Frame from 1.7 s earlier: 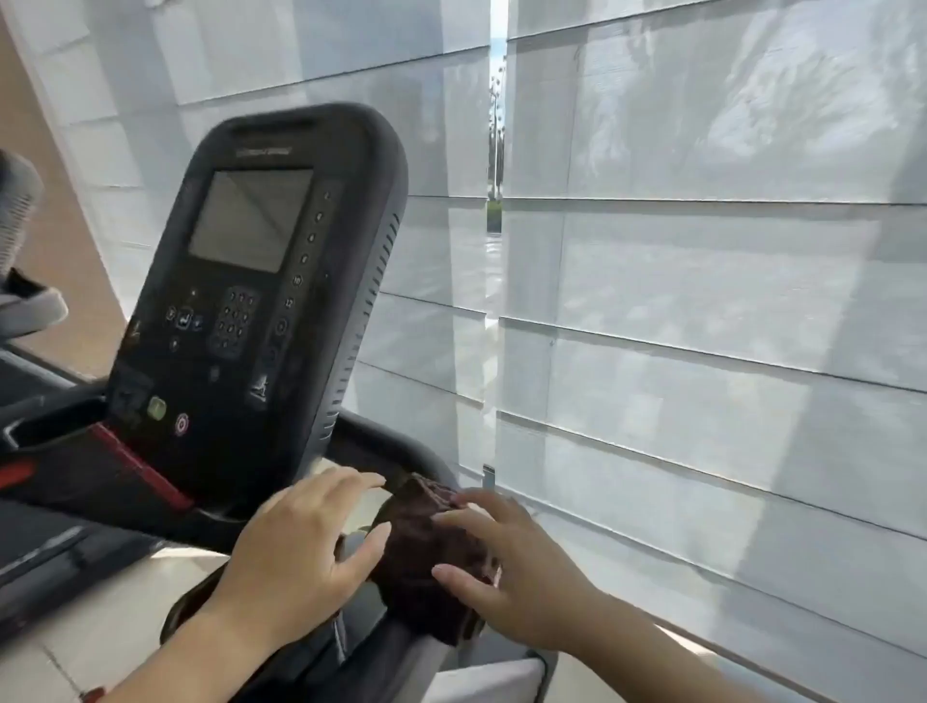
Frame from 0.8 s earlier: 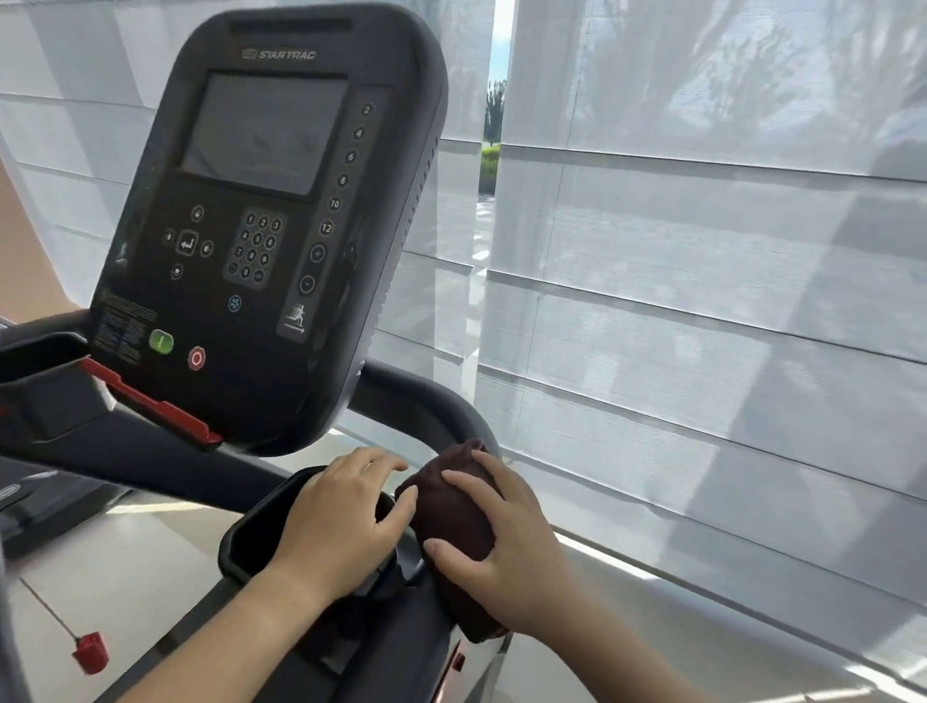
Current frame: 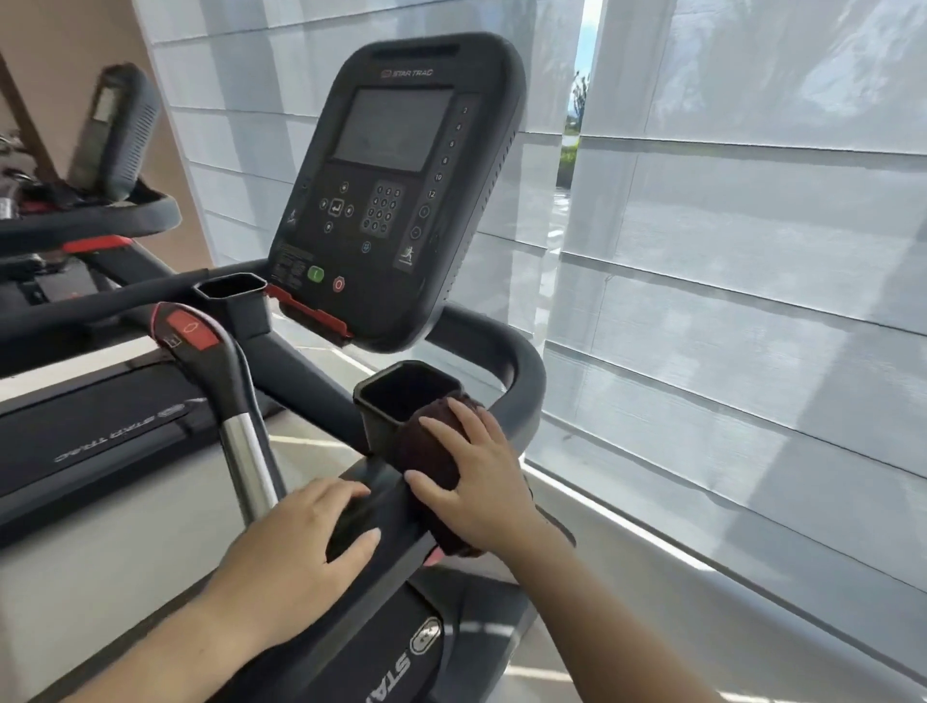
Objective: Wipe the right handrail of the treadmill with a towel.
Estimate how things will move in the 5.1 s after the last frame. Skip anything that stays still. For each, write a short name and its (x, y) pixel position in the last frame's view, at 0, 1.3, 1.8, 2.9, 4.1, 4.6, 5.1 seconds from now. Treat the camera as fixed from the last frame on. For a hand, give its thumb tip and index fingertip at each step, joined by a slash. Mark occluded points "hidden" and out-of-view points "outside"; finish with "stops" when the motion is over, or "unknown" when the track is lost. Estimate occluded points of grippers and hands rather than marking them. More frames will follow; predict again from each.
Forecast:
dark brown towel: (443, 467) (273, 617) (288, 603) outside outside hidden hidden
left hand: (385, 524)/(383, 475) outside/(186, 664) outside/(185, 657) outside unknown
right hand: (407, 467)/(418, 411) (229, 584)/(272, 532) (245, 566)/(288, 504) outside outside outside outside

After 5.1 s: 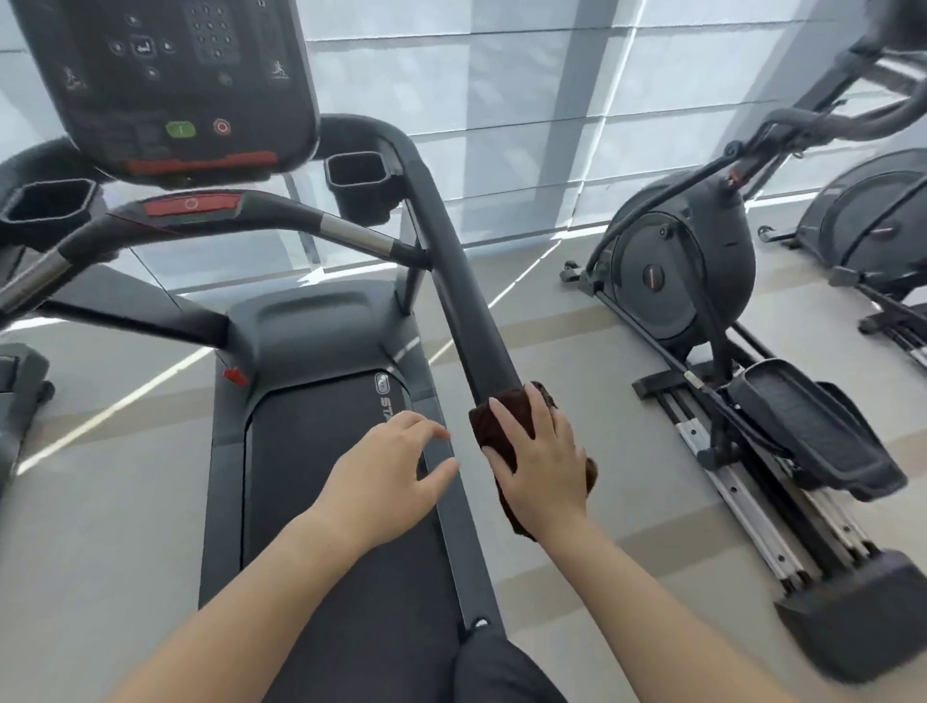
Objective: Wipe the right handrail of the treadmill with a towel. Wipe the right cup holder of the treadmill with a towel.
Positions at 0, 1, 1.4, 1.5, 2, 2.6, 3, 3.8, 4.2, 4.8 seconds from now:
dark brown towel: (529, 457) (493, 370) (479, 332) (469, 311) (441, 247) (424, 215) (420, 194) (383, 177) (378, 172) (340, 178)
left hand: (460, 454)/(455, 430) (429, 364)/(426, 348) (398, 320)/(399, 309) (392, 301)/(395, 290) (326, 202)/(329, 200) (314, 200)/(305, 220) (309, 176)/(309, 187) (300, 176)/(304, 178) (302, 177)/(307, 180) (291, 170)/(294, 176)
right hand: (489, 451)/(494, 404) (452, 361)/(451, 325) (446, 320)/(448, 288) (434, 303)/(437, 271) (415, 235)/(420, 211) (401, 209)/(404, 189) (399, 185)/(401, 166) (363, 162)/(360, 150) (364, 152)/(360, 141) (318, 163)/(314, 148)

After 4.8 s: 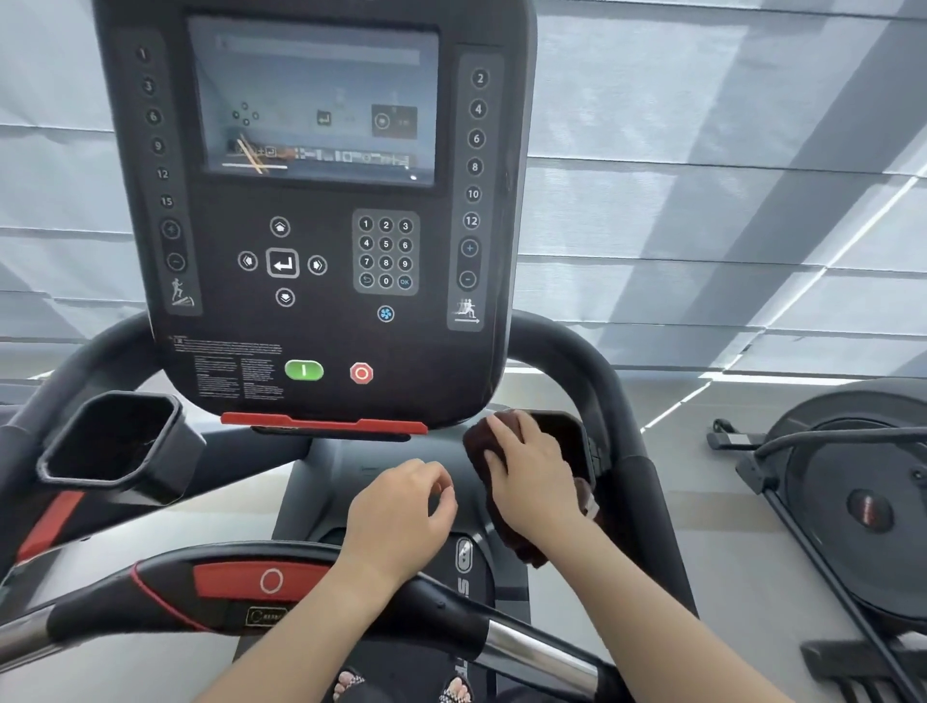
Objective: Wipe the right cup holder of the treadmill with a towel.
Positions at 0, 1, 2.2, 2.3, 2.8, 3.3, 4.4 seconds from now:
dark brown towel: (519, 483) (565, 488) (512, 483) (518, 493) (519, 491) (545, 501) (541, 654)
left hand: (449, 486)/(451, 489) (448, 496)/(449, 502) (428, 480)/(428, 483) (428, 481)/(427, 483) (430, 482)/(429, 483) (427, 483)/(428, 485) (447, 554)/(438, 563)
right hand: (490, 451)/(488, 413) (533, 479)/(537, 442) (474, 495)/(468, 451) (486, 527)/(476, 478) (470, 502)/(476, 459) (517, 499)/(518, 457) (493, 597)/(499, 545)

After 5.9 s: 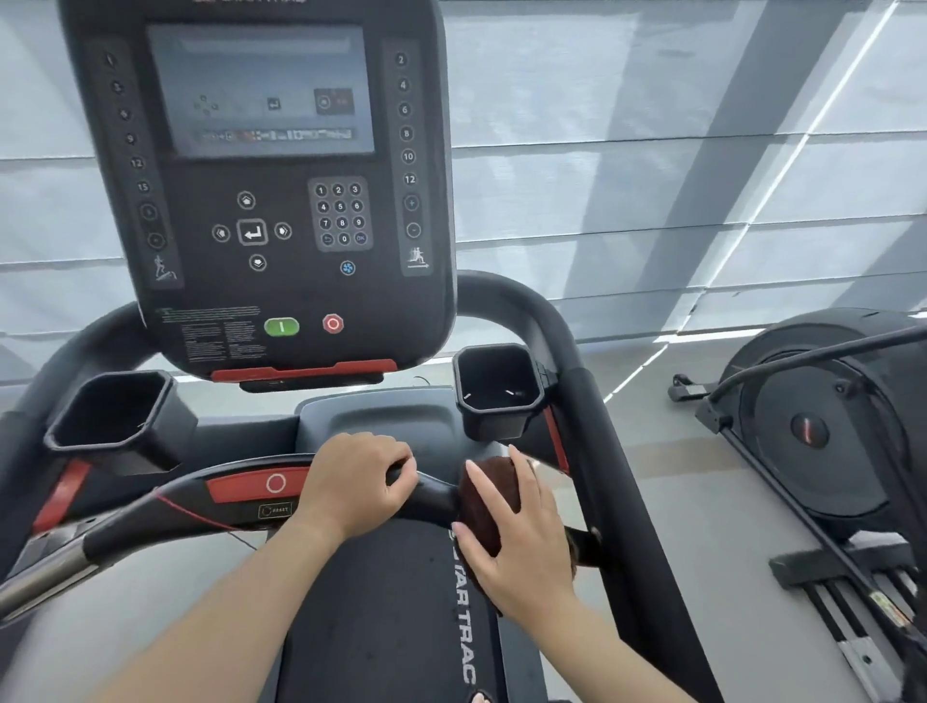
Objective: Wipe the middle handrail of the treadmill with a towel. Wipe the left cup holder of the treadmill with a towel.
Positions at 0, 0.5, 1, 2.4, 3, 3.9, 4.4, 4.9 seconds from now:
dark brown towel: (501, 517) (488, 528) (510, 536) (328, 500) (199, 511) (106, 536) (16, 589) outside
left hand: (407, 461)/(394, 478) (352, 446)/(354, 454) (327, 451)/(326, 467) (174, 487)/(185, 490) (65, 537)/(90, 553) outside outside outside
right hand: (453, 525)/(464, 464) (453, 522)/(465, 470) (484, 524)/(499, 479) (287, 481)/(298, 434) (147, 494)/(166, 448) (20, 530)/(42, 500) outside outside

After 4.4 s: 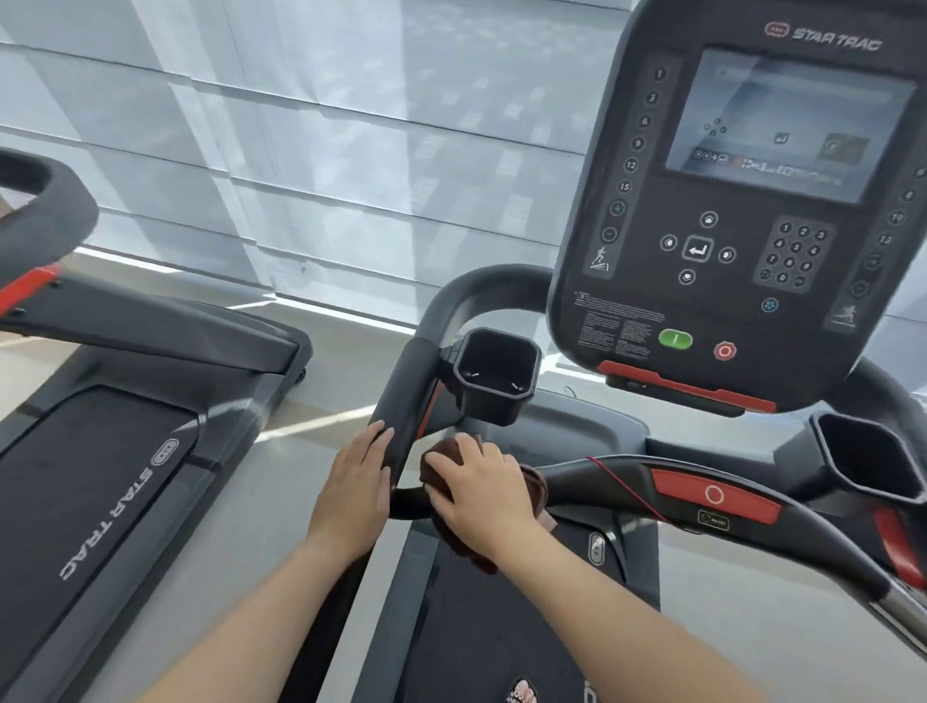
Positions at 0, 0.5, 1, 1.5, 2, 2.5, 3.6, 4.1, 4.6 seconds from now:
dark brown towel: (478, 499) (449, 502) (562, 494) (536, 477) (492, 360) (476, 374) (523, 354) (525, 406) (498, 399)
left hand: (383, 467)/(389, 427) (374, 466)/(382, 427) (387, 475)/(389, 436) (404, 437)/(397, 394) (425, 363)/(413, 337) (422, 357)/(413, 334) (420, 358)/(408, 335) (419, 356)/(410, 336) (400, 380)/(401, 364)
right hand: (429, 480)/(436, 460) (403, 508)/(409, 484) (526, 472)/(532, 441) (505, 448)/(506, 420) (468, 330)/(466, 311) (443, 358)/(439, 341) (513, 347)/(504, 314) (501, 404)/(499, 370) (479, 388)/(471, 355)

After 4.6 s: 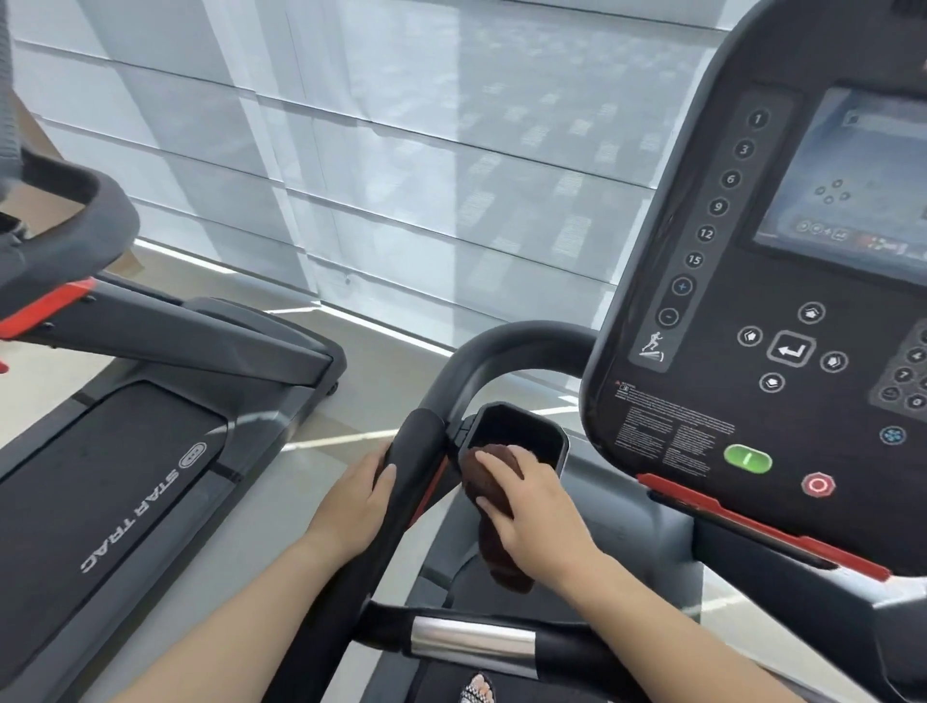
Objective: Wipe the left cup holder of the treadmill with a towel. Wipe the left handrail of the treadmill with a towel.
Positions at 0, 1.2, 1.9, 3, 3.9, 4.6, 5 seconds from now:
dark brown towel: (503, 509) (300, 663) (323, 610) outside outside outside outside
left hand: (391, 464)/(398, 438) outside outside outside outside outside outside
right hand: (481, 492)/(477, 446) (239, 652)/(257, 597) (258, 618)/(277, 543) outside outside outside outside

